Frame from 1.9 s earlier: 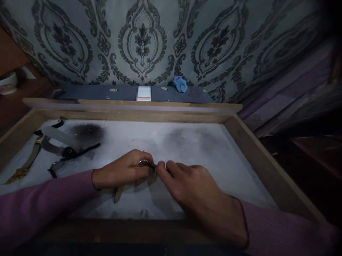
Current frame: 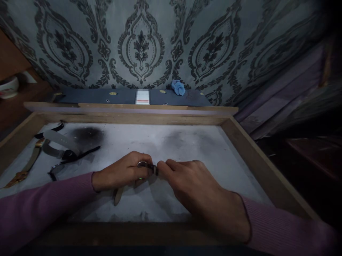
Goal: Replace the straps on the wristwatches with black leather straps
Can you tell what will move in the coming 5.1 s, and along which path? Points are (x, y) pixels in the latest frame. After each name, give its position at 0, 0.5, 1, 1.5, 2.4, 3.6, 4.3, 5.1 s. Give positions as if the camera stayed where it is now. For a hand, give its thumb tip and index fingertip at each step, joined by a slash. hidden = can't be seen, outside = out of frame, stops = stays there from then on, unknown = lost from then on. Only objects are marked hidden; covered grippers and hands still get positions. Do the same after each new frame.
wristwatch with beige strap: (143, 166) (143, 166) (142, 165) (141, 164) (143, 165) (142, 165) (157, 153) (187, 138)
black utility blade: (153, 167) (156, 165) (162, 158) (165, 148) (179, 154) stops
left hand: (150, 172)/(149, 176) (150, 174)/(151, 177) (152, 172)/(150, 176) (152, 171)/(150, 175) (154, 171)/(149, 177) (150, 160)/(149, 169) (140, 162)/(136, 166) (159, 128)/(159, 128)
right hand: (177, 174)/(163, 176) (181, 174)/(170, 179) (183, 167)/(175, 172) (167, 155)/(164, 164) (155, 167)/(155, 176) (156, 162)/(160, 164) (177, 146)/(174, 145) (212, 146)/(210, 143)

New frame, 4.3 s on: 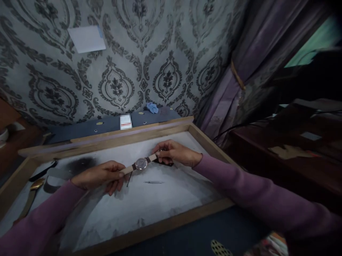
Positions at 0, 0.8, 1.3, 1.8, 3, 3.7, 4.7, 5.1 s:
wristwatch with beige strap: (141, 164) (162, 148) (185, 151) hidden (181, 153) (180, 149) (188, 149) (190, 156)
black utility blade: (162, 162) (162, 162) (162, 162) (162, 162) (156, 162) (157, 157) (157, 157) (154, 155)
small white-faced watch with black strap: (62, 197) (62, 197) (62, 197) (62, 197) (92, 186) (121, 169) (122, 168) (126, 162)
left hand: (129, 174)/(127, 180) (141, 145)/(141, 145) unknown
right hand: (155, 155)/(154, 155) (179, 149)/(177, 147) (198, 157)/(195, 155) unknown

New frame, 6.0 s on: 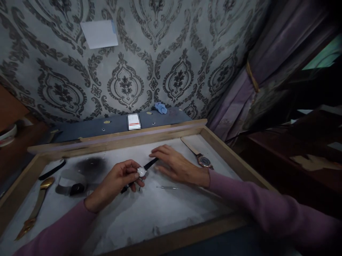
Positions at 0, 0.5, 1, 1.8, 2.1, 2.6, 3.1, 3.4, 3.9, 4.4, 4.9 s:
small white-faced watch with black strap: (142, 171) (145, 173) (142, 175) (136, 170) (136, 171) (141, 176) (140, 176) (141, 177) stops
silver spring bar tool: (167, 187) (167, 187) (167, 187) (167, 187) (167, 191) (161, 186) (157, 170) stops
left hand: (146, 173)/(142, 171) (144, 180)/(146, 170) (145, 179)/(146, 175) (140, 171)/(138, 169) (141, 172)/(139, 171) (147, 177)/(145, 178) (148, 176)/(146, 180) stops
right hand: (156, 165)/(150, 159) (153, 172)/(150, 175) (154, 172)/(150, 173) (171, 188)/(172, 187) (172, 186)/(173, 192) (160, 189)/(161, 186) (155, 171)/(155, 172) (155, 171)/(154, 173) (155, 172)/(153, 173) (155, 174)/(150, 169) (153, 171)/(153, 173)

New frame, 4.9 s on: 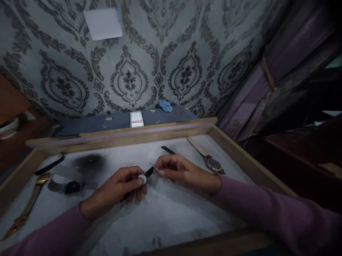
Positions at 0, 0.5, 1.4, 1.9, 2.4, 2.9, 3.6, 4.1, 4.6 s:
silver spring bar tool: (161, 172) (155, 169) (153, 177) (154, 180) (155, 178) (155, 179) (154, 180) (158, 181) (158, 178)
left hand: (151, 179)/(147, 184) (153, 178)/(151, 183) (151, 182)/(149, 190) (151, 178)/(145, 189) (150, 178)/(147, 187) (149, 179)/(149, 189) (151, 183)/(149, 192) (152, 180)/(150, 190) (152, 177)/(150, 187)
right hand: (155, 172)/(155, 174) (156, 172)/(152, 177) (156, 177)/(162, 191) (155, 181)/(156, 195) (154, 178)/(157, 189) (154, 177)/(158, 191) (154, 181)/(165, 195) (153, 184)/(163, 195) (156, 176)/(162, 192)

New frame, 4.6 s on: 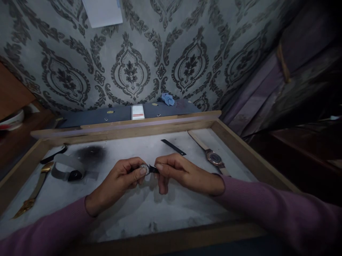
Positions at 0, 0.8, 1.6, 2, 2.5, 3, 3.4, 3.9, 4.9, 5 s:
small white-faced watch with black strap: (144, 169) (145, 172) (144, 173) (145, 174) (144, 176) (145, 177) (146, 177) (147, 178) stops
silver spring bar tool: (153, 167) (153, 170) (154, 170) (154, 171) (154, 173) (154, 175) stops
left hand: (150, 168)/(148, 177) (149, 172)/(149, 181) (149, 172)/(148, 181) (149, 173)/(147, 182) (149, 175)/(147, 184) (149, 177)/(147, 185) (148, 178)/(146, 186) (147, 179)/(147, 187) (140, 178)/(142, 189) (141, 178)/(143, 188)
right hand: (153, 166)/(159, 181) (150, 174)/(161, 185) (153, 172)/(162, 185) (151, 173)/(162, 185) (153, 175)/(163, 188) (154, 177)/(168, 185) (152, 178)/(170, 186) (150, 179)/(167, 188) stops

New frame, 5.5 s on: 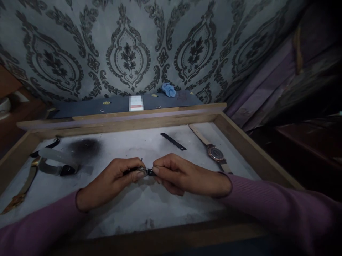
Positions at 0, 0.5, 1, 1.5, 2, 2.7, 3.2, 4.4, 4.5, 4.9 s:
silver spring bar tool: (151, 169) (151, 167) (150, 166) (150, 165) (156, 156) (152, 162) (153, 165) stops
right hand: (147, 175)/(164, 184) (148, 168)/(162, 181) (147, 170)/(162, 181) (147, 167)/(161, 183) (153, 157)/(159, 167) (150, 161)/(161, 175) (150, 165)/(159, 179) (152, 167)/(162, 182) (152, 166)/(163, 182) (153, 164)/(163, 178)

